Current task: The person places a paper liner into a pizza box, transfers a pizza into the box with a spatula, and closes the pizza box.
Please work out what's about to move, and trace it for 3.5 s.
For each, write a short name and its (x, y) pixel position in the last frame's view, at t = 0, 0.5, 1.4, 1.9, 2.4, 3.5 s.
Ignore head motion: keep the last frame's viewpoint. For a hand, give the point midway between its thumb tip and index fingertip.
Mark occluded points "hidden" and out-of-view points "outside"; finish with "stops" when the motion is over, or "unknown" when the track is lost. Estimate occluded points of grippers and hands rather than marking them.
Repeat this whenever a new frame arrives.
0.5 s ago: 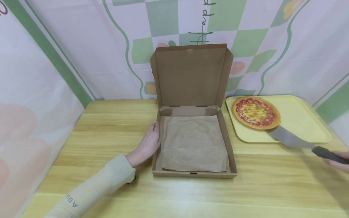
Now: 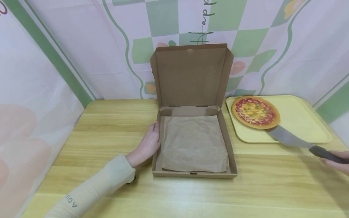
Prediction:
metal spatula with black handle: hidden (307, 146) (303, 144) (300, 143) (298, 143) hidden

